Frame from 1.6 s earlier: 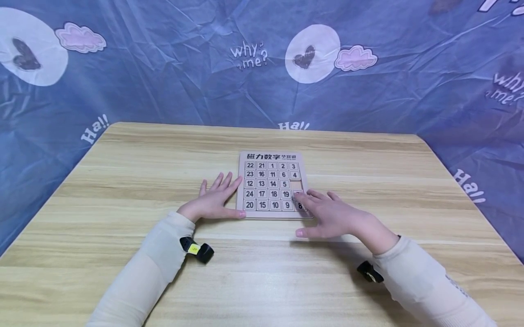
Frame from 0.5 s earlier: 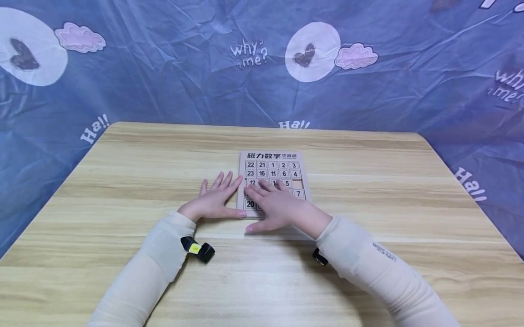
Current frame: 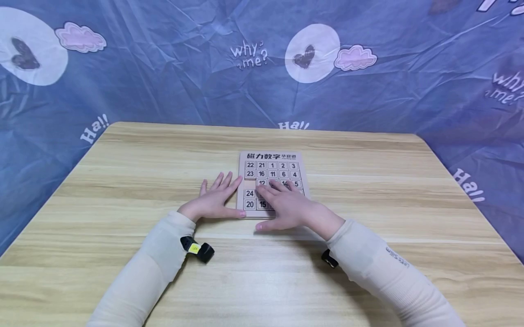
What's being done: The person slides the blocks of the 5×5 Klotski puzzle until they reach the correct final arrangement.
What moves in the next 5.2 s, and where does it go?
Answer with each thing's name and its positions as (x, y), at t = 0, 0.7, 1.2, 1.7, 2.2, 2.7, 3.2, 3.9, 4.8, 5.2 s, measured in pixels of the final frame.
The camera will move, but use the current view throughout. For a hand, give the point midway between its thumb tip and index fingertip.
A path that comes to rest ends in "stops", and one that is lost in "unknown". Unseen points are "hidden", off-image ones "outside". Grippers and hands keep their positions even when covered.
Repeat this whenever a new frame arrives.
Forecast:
number 20 tile: (250, 204) (250, 205) (250, 193) stops
number 15 tile: (263, 204) (263, 204) (263, 204) (263, 204) (261, 204) (250, 204) stops
number 10 tile: (275, 205) (275, 205) (275, 205) (275, 205) (274, 204) (262, 205) stops
number 9 tile: hidden hidden hidden hidden (286, 204) (274, 204) stops
number 8 tile: (301, 205) (301, 205) (301, 205) (300, 205) (299, 204) (287, 205) stops
number 7 tile: (298, 194) (298, 194) (298, 194) (298, 194) (298, 194) (298, 194) (299, 196) hidden (300, 204) (300, 204)

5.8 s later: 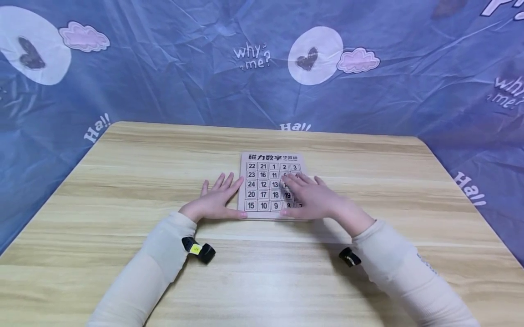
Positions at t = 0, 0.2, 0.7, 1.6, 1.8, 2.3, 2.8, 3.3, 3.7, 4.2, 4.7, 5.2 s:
number 5 tile: (298, 186) (298, 186) (298, 186) (298, 186) (298, 186) (298, 186) (298, 186) (298, 186) (298, 186) (300, 191) (300, 196) (300, 196)
number 7 tile: (301, 206) (301, 206) (301, 206) (300, 201) (300, 196) (300, 196) (300, 196) (300, 196) (300, 196) (301, 202) (302, 207) (302, 207)
right hand: (286, 195) (297, 186) (306, 178) (303, 216) (303, 215) (308, 186) (301, 163) (300, 165) (300, 166) (301, 170) (301, 174) (303, 175)

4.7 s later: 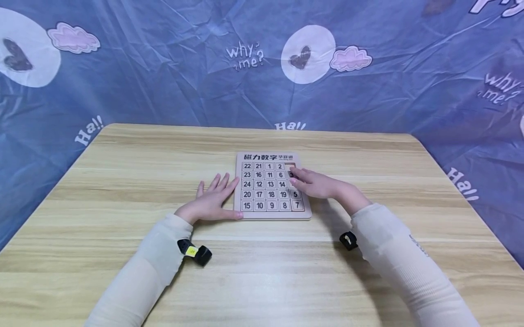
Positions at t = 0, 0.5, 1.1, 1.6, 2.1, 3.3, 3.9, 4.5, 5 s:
right hand: (296, 173) (298, 174) (304, 202) (307, 216) unknown

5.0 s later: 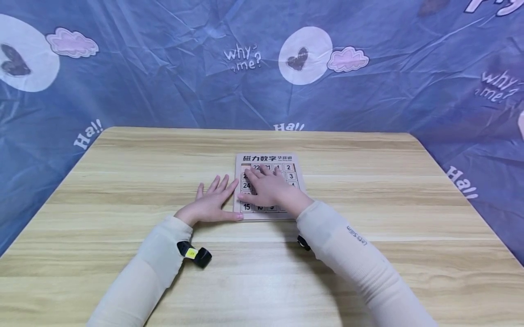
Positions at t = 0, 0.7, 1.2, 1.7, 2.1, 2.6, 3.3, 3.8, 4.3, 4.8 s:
number 15 tile: (247, 207) (246, 207) (246, 199) stops
number 10 tile: (260, 208) (260, 208) (260, 208) (260, 208) (260, 208) (253, 207) (246, 207) stops
number 9 tile: (272, 208) (272, 208) (272, 208) (272, 208) (272, 208) (266, 206) (259, 206) stops
number 8 tile: (283, 206) (283, 206) (283, 206) (283, 206) (283, 206) (279, 206) (271, 206) stops
number 7 tile: (296, 206) (296, 206) (296, 206) (296, 206) (296, 206) (291, 206) (283, 206) stops

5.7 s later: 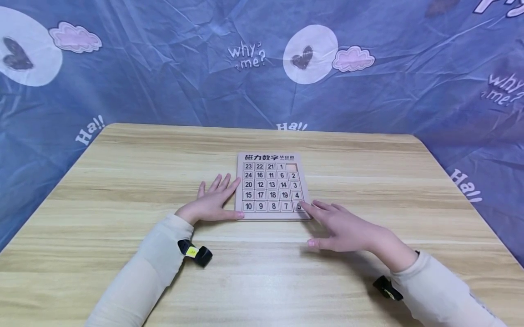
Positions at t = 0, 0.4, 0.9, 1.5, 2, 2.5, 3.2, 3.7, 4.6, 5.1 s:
number 10 tile: (248, 206) (248, 206) (248, 206) (248, 206) (248, 206) (248, 206) (248, 206) (248, 206) (248, 196) (249, 195)
number 1 tile: (281, 166) (281, 166) (281, 166) (281, 166) (281, 166) (281, 166) (285, 167) (292, 167) stops
number 21 tile: (270, 166) (270, 166) (270, 166) (270, 166) (270, 166) (270, 166) (274, 166) (281, 167) stops
number 23 tile: (248, 166) (248, 166) (248, 166) (248, 166) (248, 166) (248, 166) (252, 166) (259, 167) stops

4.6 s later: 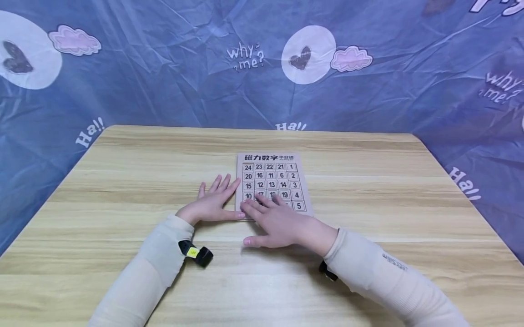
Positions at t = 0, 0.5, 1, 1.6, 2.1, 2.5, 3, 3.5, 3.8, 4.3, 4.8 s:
number 5 tile: (299, 206) (296, 206) (293, 206) (286, 206) stops
number 24 tile: (248, 168) (248, 167) (248, 167) (248, 167) (248, 167) (248, 167) (248, 167) (248, 167) (252, 166) (260, 167) (260, 167)
number 9 tile: (260, 206) (260, 206) (256, 206) (248, 206) stops
number 4 tile: (297, 195) (297, 195) (297, 195) (297, 195) (297, 195) (299, 205) stops
number 21 tile: (281, 166) (281, 166) (281, 166) (281, 166) (281, 166) (281, 166) (281, 166) (281, 166) (285, 166) (292, 167) (292, 167)
number 22 tile: (270, 166) (270, 166) (270, 166) (270, 166) (270, 166) (270, 166) (270, 166) (270, 166) (273, 165) (281, 167) (281, 167)
number 23 tile: (259, 166) (259, 166) (259, 166) (259, 166) (259, 166) (259, 166) (259, 166) (259, 166) (264, 166) (270, 167) (270, 167)
right hand: (246, 223) (275, 220) (299, 227) (294, 193) (292, 171) (293, 181) (265, 183) (243, 182) (248, 182) (256, 194) (245, 235)

